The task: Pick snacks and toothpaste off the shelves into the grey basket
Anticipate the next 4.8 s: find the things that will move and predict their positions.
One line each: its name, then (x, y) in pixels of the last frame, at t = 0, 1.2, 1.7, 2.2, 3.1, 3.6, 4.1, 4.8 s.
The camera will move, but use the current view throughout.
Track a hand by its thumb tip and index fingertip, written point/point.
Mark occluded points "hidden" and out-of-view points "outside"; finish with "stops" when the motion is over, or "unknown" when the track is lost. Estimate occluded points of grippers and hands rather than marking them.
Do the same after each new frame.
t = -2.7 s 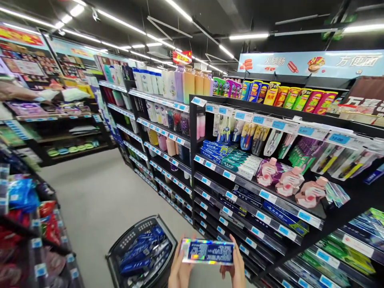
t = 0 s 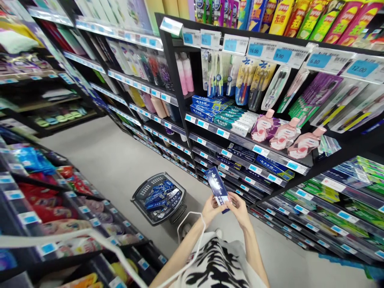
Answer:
dark blue toothpaste box with white end: (217, 189) (190, 192) (190, 186) (190, 184) (186, 181) (186, 180) (186, 182) (204, 163)
dark blue toothpaste box: hidden (239, 149) (235, 149) (227, 145) (240, 152) (241, 153) (226, 148) (227, 147)
left hand: (227, 206)/(223, 194) (192, 195)/(190, 188) (191, 189)/(190, 183) (189, 187)/(189, 184) (185, 183)/(186, 180) (184, 183)/(185, 177) (184, 184)/(185, 179) (188, 188)/(191, 182)

